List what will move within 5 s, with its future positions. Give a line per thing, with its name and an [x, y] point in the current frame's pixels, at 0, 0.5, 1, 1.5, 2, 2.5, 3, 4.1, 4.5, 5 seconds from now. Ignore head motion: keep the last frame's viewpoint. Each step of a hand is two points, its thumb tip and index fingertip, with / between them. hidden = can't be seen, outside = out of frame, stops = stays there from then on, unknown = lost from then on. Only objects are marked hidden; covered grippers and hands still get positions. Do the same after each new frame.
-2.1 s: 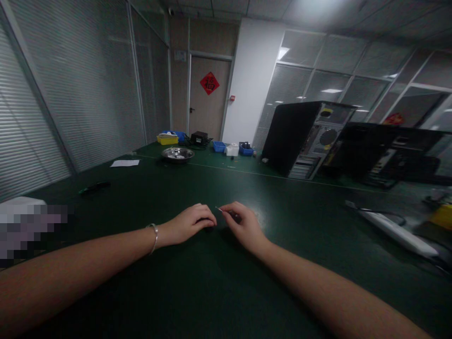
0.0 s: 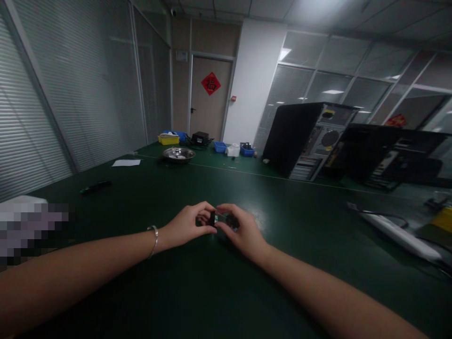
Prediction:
left hand: [217, 233]/[219, 217] [216, 238]/[224, 217] [217, 228]/[224, 217] [214, 226]/[221, 213] [212, 218]/[218, 212] [214, 223]/[222, 213] stops
right hand: [220, 224]/[218, 211] [217, 228]/[219, 212] [217, 228]/[221, 210] [224, 216]/[220, 212] [223, 220]/[220, 222] stops

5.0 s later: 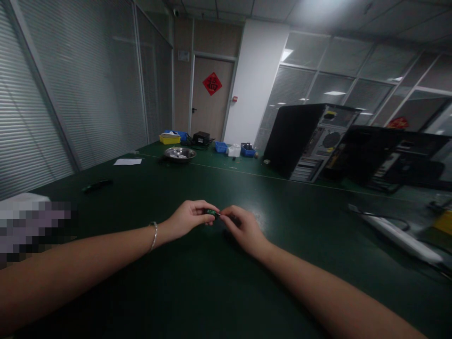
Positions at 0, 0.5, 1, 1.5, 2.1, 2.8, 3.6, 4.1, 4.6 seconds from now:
small black plastic housing: [211, 215] [214, 213] [214, 214] [213, 210] [213, 213] [215, 214] [211, 221] [208, 226] [210, 222]
small green circuit board: [211, 214] [215, 213] hidden hidden [213, 212] [215, 213] [215, 219] [215, 222] [215, 222]
left hand: [215, 220]/[220, 212] [213, 212]/[220, 208] [214, 219]/[215, 209] [213, 210]/[217, 206] [213, 217]/[219, 209] [213, 214]/[218, 207] [215, 221]/[219, 225] [212, 215]/[216, 215] [215, 233]/[215, 219]
right hand: [223, 217]/[219, 218] [223, 219]/[217, 219] [224, 218]/[219, 216] [225, 216]/[220, 217] [224, 217]/[220, 217] [224, 216]/[219, 217] [224, 216]/[220, 218] [224, 222]/[219, 216] [223, 228]/[218, 218]

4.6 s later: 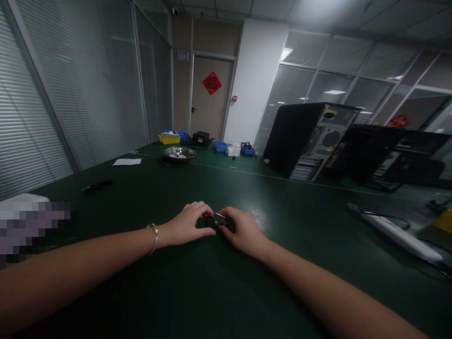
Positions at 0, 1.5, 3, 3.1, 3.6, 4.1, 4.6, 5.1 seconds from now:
small green circuit board: [216, 223] [218, 218] [214, 216] [213, 216] [210, 213] [211, 214] hidden hidden
left hand: [215, 234]/[215, 220] [216, 230]/[220, 216] [214, 219]/[217, 211] [214, 220]/[218, 211] [214, 220]/[222, 212] [214, 220]/[220, 212] [215, 224]/[220, 215] [216, 221]/[220, 212]
right hand: [223, 228]/[218, 218] [221, 224]/[220, 211] [224, 218]/[221, 214] [224, 215]/[221, 220] [224, 216]/[223, 222] [223, 217]/[222, 223] stops

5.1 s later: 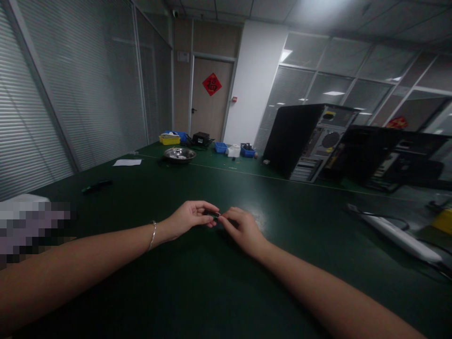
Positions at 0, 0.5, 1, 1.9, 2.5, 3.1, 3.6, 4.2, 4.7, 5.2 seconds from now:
small black plastic housing: [212, 215] [210, 211] [209, 211] [213, 215] [210, 218] [208, 228] [209, 227] [212, 216] stops
small green circuit board: hidden hidden [209, 212] [214, 213] [215, 220] [216, 227] [218, 228] [217, 217] [216, 218] [214, 220]
left hand: [214, 220]/[218, 212] [212, 216]/[209, 206] [212, 217]/[218, 206] [213, 216]/[220, 211] [211, 216]/[217, 215] [212, 217]/[220, 220] [213, 243]/[215, 224] [213, 230]/[220, 213] [213, 230]/[220, 215] [214, 223]/[220, 212]
right hand: [221, 219]/[218, 224] [223, 217]/[221, 221] [223, 213]/[218, 214] [223, 218]/[218, 217] [224, 215]/[220, 214] [223, 218]/[217, 217] [223, 233]/[216, 222] [220, 224]/[220, 208] [220, 225]/[217, 212] [220, 225]/[215, 214]

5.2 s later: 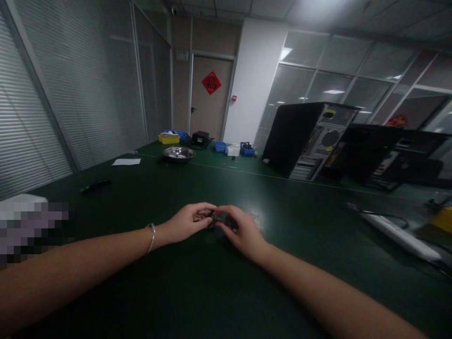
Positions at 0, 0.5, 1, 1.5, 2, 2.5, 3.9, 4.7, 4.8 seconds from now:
right hand: [220, 226]/[215, 214] [223, 218]/[219, 210] stops

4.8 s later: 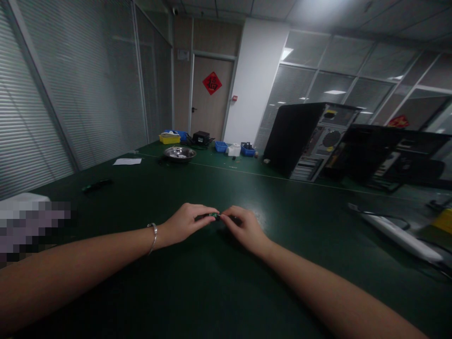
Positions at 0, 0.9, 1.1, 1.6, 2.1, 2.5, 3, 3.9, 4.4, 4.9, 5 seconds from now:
small black plastic housing: [213, 217] [211, 225] [210, 227] [210, 222] [210, 216] [212, 214] [211, 217] [212, 215] stops
left hand: [213, 220]/[221, 214] [213, 218]/[219, 223] [212, 221]/[222, 223] [217, 233]/[216, 215] [211, 227]/[218, 212] [213, 227]/[219, 210] [215, 230]/[221, 212] [214, 216]/[218, 207] [214, 217]/[219, 210] [213, 214]/[218, 210] [213, 213]/[218, 210]
right hand: [223, 217]/[219, 220] [225, 214]/[222, 218] [224, 216]/[220, 219] [233, 224]/[221, 210] [230, 222]/[222, 210] [223, 217]/[222, 200] [219, 221]/[219, 202] [221, 225]/[213, 205] [224, 219]/[220, 205] [224, 216]/[221, 217] [224, 215]/[221, 219]

